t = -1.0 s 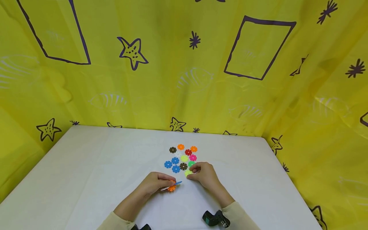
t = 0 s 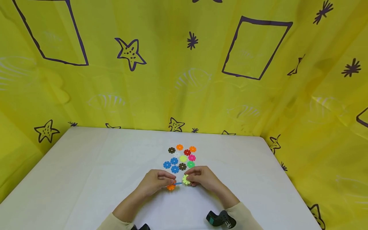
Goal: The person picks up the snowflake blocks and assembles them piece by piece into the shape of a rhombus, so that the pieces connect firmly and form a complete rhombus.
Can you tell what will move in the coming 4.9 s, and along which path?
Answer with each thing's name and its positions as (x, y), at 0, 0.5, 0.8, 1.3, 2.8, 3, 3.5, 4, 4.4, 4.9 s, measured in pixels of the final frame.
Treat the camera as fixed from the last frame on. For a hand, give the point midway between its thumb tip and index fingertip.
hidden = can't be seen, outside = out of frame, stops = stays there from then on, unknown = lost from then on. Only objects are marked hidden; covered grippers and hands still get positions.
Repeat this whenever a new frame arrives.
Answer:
lime yellow snowflake block: (186, 180) (184, 183) (183, 183) (183, 185) stops
left hand: (178, 181) (176, 184) (175, 186) (175, 188) (177, 187) (177, 187) (177, 187) (177, 186) (176, 191) (176, 192)
right hand: (188, 177) (185, 181) (185, 182) (184, 183) stops

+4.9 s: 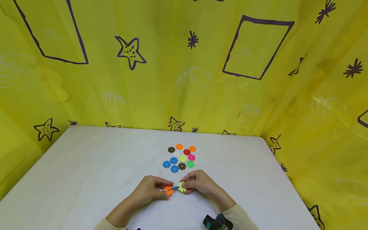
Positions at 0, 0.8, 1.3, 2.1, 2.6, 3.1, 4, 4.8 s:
joined orange, blue and white snowflake blocks: (169, 190) (170, 191) (170, 190) (170, 188) (169, 190) (168, 191) (166, 202) (165, 203)
lime yellow snowflake block: (182, 187) (182, 187) (182, 187) (181, 184) (180, 185) (180, 185) (175, 190) (173, 190)
left hand: (175, 192) (175, 192) (176, 191) (175, 188) (174, 182) (175, 185) (177, 190) (175, 191)
right hand: (183, 185) (183, 186) (183, 185) (183, 183) (182, 185) (182, 185) (178, 188) (185, 178)

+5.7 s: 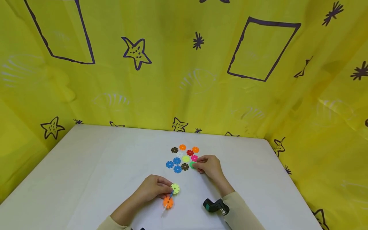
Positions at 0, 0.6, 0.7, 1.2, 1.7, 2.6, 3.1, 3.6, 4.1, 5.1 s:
green snowflake block: (192, 164) (193, 164) (193, 164) (193, 164) (194, 167) (193, 171) (189, 176) (185, 183) (184, 186) (182, 188)
right hand: (197, 164) (196, 165) (196, 165) (197, 164) (196, 168) (195, 173) (192, 178) (188, 184) (187, 188) (183, 189)

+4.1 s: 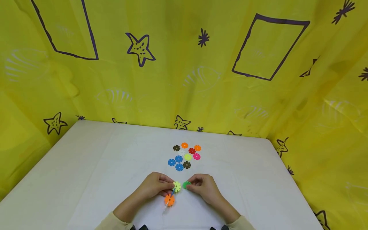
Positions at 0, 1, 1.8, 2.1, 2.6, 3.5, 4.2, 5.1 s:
lime yellow snowflake block: (177, 187) (177, 188) (177, 190) (177, 190) (175, 190) (171, 188) (167, 188) (166, 188)
green snowflake block: (186, 185) (184, 186) (181, 188) (181, 188) (180, 186) (176, 184) (173, 183) (171, 183)
left hand: (178, 186) (178, 187) (179, 189) (179, 189) (179, 188) (175, 186) (170, 187) (169, 186)
right hand: (189, 186) (185, 187) (182, 189) (182, 189) (183, 186) (193, 173) (192, 163) (190, 165)

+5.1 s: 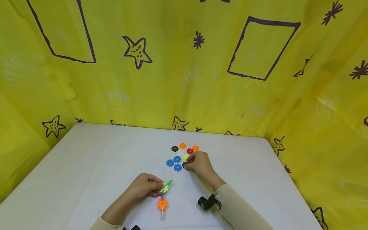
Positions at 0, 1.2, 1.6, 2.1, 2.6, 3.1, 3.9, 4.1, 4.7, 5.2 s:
brown snowflake block: (185, 164) (186, 168) (184, 171) (179, 175) (176, 178) (174, 179) (174, 181) (173, 180) (172, 177) (169, 178)
right hand: (188, 165) (190, 167) (187, 169) (182, 172) (179, 175) (177, 177) (176, 180) (176, 178) (176, 177) (173, 177)

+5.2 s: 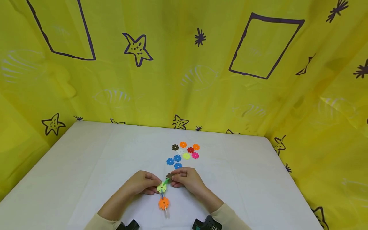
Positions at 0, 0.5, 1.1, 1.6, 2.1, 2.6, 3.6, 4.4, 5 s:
joined orange, blue and white snowflake blocks: (164, 203) (163, 205) (162, 204) (161, 205) (164, 203) (175, 205) (177, 208) stops
lime yellow snowflake block: (162, 188) (158, 189) (157, 190) (157, 189) (158, 188) (166, 193) stops
left hand: (164, 184) (165, 176) (165, 177) (165, 178) (165, 177) (170, 180) (171, 183) stops
right hand: (173, 176) (168, 176) (172, 194) (168, 214) (171, 214) (184, 215) (185, 165) (181, 165) (181, 165)

